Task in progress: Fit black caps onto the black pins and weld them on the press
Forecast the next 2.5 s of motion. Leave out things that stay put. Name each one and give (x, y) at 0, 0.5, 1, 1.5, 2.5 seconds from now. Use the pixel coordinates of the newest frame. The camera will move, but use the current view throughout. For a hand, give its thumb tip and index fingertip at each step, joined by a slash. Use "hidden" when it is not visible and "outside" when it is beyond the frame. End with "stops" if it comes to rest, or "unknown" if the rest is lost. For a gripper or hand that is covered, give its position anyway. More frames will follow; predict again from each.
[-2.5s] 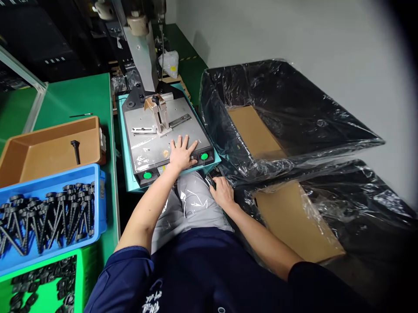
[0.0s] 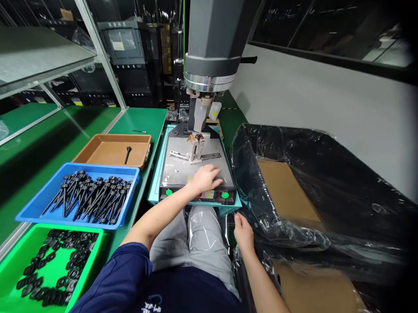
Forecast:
black pin with cap: (198, 138) (199, 138) (202, 152) (206, 182) (190, 180)
left hand: (220, 179)/(219, 170) (201, 136)/(200, 138) (208, 156)/(205, 149) (207, 189)/(207, 175) (194, 184)/(193, 182)
right hand: (236, 215)/(234, 214) (231, 227)/(228, 224) (230, 218)/(228, 215) (213, 192)/(208, 183) (182, 199)/(183, 198)

